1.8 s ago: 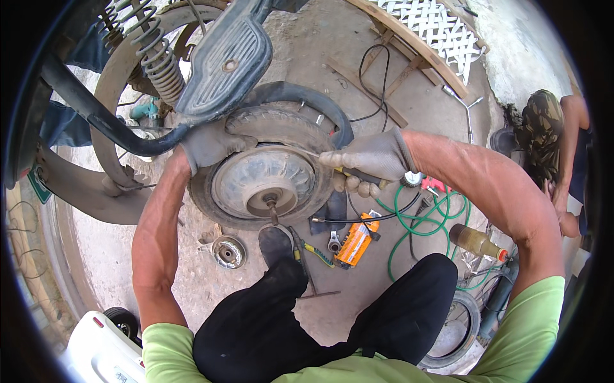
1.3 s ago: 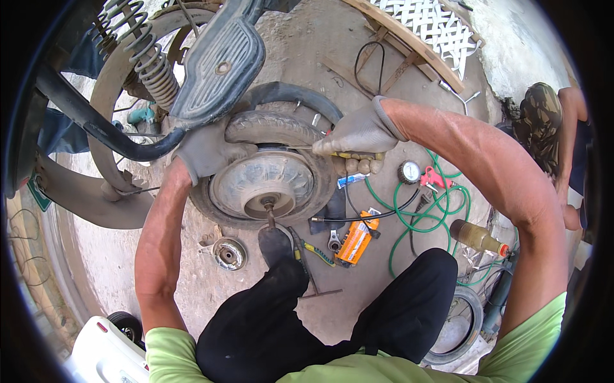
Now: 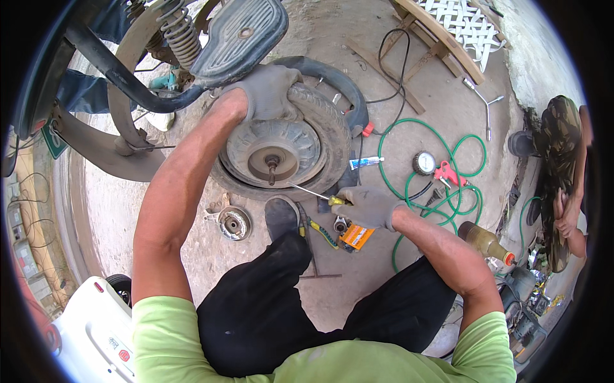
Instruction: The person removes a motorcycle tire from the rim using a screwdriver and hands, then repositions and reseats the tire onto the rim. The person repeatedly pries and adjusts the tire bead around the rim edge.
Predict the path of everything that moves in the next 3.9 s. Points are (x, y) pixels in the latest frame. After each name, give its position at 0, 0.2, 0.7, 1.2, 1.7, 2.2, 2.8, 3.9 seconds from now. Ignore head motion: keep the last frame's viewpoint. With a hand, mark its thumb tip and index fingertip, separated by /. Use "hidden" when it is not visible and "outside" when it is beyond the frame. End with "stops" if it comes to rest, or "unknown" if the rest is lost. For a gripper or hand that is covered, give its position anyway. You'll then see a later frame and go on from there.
left hand: (293, 115)/(296, 84) (293, 113)/(299, 83) (289, 110)/(300, 85) (292, 112)/(303, 81) (262, 128)/(254, 87) (238, 141)/(229, 102) (222, 158)/(220, 126) (218, 144)/(214, 111)
right hand: (334, 210)/(338, 204) (331, 213)/(339, 202) (309, 132)/(315, 93) (312, 128)/(311, 94) (317, 133)/(320, 100) (332, 151)/(336, 116) (314, 142)/(311, 109) (309, 137)/(310, 101)

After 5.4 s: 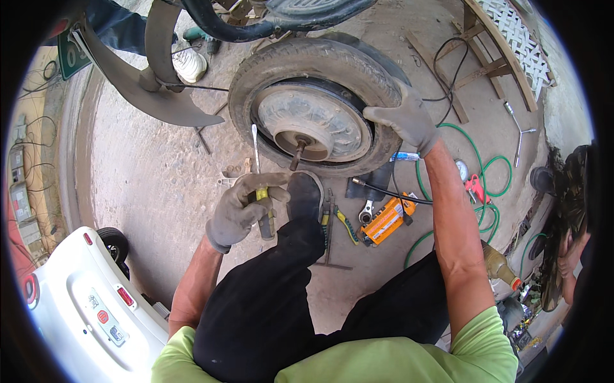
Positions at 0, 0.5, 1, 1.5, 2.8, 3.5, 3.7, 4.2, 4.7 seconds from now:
yellow and black handled screwdriver: (261, 189) (264, 174) (264, 156) (244, 149) (264, 152) (267, 142) (251, 142) (219, 138) (206, 121)
left hand: (266, 208)/(281, 179) (261, 161)/(276, 155) (257, 143)/(272, 138) (243, 133)/(261, 133) (264, 137)/(279, 139) (262, 124)/(279, 130) (253, 120)/(270, 131) (235, 120)/(239, 144) (225, 121)/(221, 143)
right hand: (364, 111)/(372, 78) (366, 112)/(378, 77) (365, 115)/(379, 79) (363, 119)/(378, 82) (372, 118)/(382, 86) (365, 118)/(383, 84) (367, 118)/(390, 84) (365, 125)/(379, 91) (362, 129)/(376, 95)

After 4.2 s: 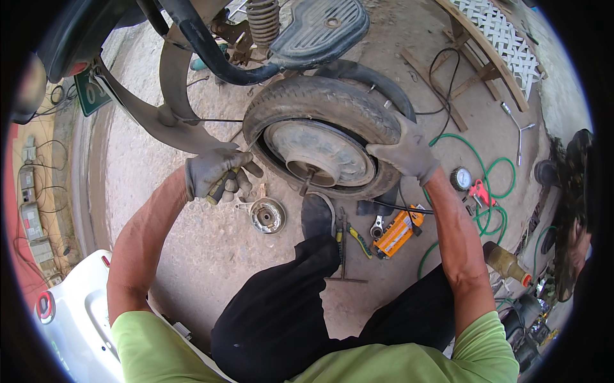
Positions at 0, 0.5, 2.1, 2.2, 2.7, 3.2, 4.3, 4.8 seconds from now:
motorcycle wheel with dusty tire and metal hub: (322, 138) (322, 139) (334, 137) (336, 137) (336, 143) (335, 143) (334, 146) (332, 152)
yellow and black handled screwdriver: (236, 168) (223, 152) (258, 142) (260, 141) (255, 162) (289, 200) (303, 177) (261, 188)
left hand: (250, 151)/(255, 172) (240, 152)/(238, 171) (266, 150)/(255, 116) (268, 150)/(258, 114) (269, 166)/(256, 148) (293, 202)/(300, 200) (291, 168)/(303, 169) (266, 180)/(277, 194)
right hand: (369, 147)/(379, 113) (366, 151)/(377, 117) (325, 112)/(335, 77) (329, 114)/(340, 83) (333, 113)/(346, 90) (333, 116)/(350, 86) (328, 117)/(345, 86) (331, 126)/(348, 92)

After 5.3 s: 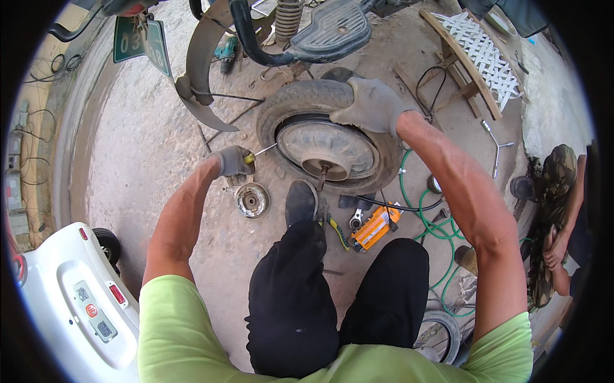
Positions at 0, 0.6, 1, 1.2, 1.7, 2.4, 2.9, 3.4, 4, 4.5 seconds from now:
yellow and black handled screwdriver: (251, 157) (245, 154) (243, 152) (245, 157) (211, 168) (333, 173) (344, 175) (355, 201) (376, 205) (369, 202)
left hand: (249, 175)/(249, 173) (236, 163)/(235, 160) (234, 162)/(233, 159) (242, 168)/(236, 168) (218, 186)/(216, 187) (325, 176)/(320, 173) (332, 174)/(330, 172) (361, 209)/(362, 220) (391, 205)/(391, 205) (383, 210)/(380, 206)
right hand: (331, 117)/(346, 92) (326, 114)/(340, 91) (326, 114)/(340, 92) (324, 116)/(340, 95) (328, 112)/(343, 92) (329, 113)/(339, 88) (327, 113)/(340, 89) (326, 117)/(342, 96) (323, 114)/(337, 95) (351, 134)/(372, 105)

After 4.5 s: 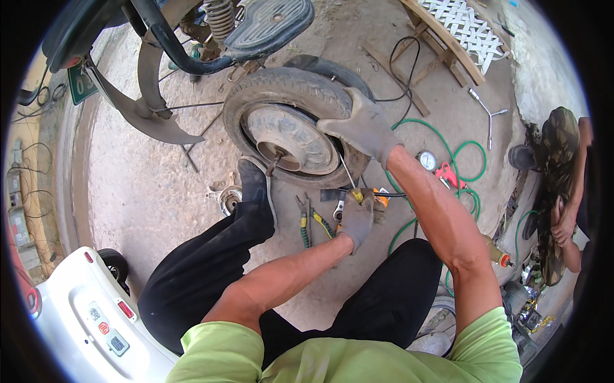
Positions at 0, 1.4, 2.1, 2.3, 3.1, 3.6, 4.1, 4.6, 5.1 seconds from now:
motorcycle wheel with dusty tire and metal hub: (296, 129) (296, 129) (302, 126) (302, 125) (288, 142) (270, 167) (274, 155) (278, 141) (274, 155)
yellow and black handled screwdriver: (356, 191) (298, 202) stops
left hand: (371, 198)/(369, 194) (219, 189)/(211, 172) (250, 119)/(251, 98) (251, 122)/(254, 101) (239, 157)/(237, 121) (235, 189)/(227, 140) (241, 159)/(236, 112) (246, 134)/(238, 87) (251, 157)/(232, 113)
right hand: (317, 124)/(340, 89) (329, 125)/(354, 99) (346, 133)/(366, 108) (347, 136)/(362, 109) (343, 165)/(356, 124) (313, 191)/(321, 139) (313, 164)/(318, 119) (352, 165)/(373, 155) (318, 183)/(338, 185)

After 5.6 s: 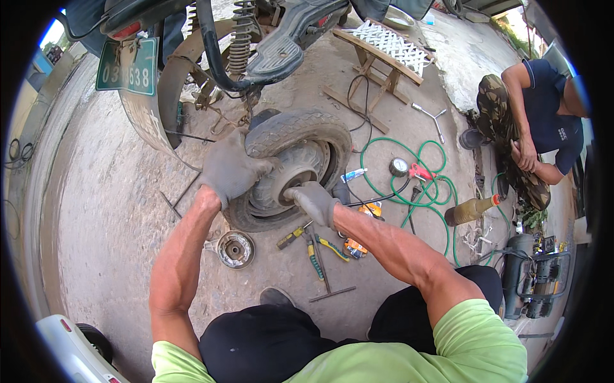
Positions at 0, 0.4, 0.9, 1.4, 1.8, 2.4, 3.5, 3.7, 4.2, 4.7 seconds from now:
motorcycle wheel with dusty tire and metal hub: (286, 169) (292, 168) (292, 176) (310, 184) (314, 173) (310, 179) (305, 187) (300, 187) (298, 184) (304, 183)
yellow and black handled screwdriver: (298, 232) (298, 232) (298, 232) (298, 232) (298, 232) (298, 232) (209, 252) (189, 218) (259, 164) (268, 155)
left hand: (272, 162)/(246, 133) (284, 193)/(266, 154) (272, 211)/(254, 158) (285, 217)/(278, 178) (288, 216)/(282, 178) (290, 211)/(281, 171) (199, 271)/(197, 259) (160, 241)/(163, 228) (241, 169)/(247, 164) (247, 122)/(255, 138)
right hand: (282, 192)/(285, 202) (276, 207)/(277, 202) (298, 216)/(289, 207) (311, 226)/(307, 211) (351, 157)/(340, 184) (340, 170)/(315, 139) (353, 181)/(330, 151) (346, 180)/(327, 154) (343, 182)/(326, 155) (350, 182)/(334, 154)

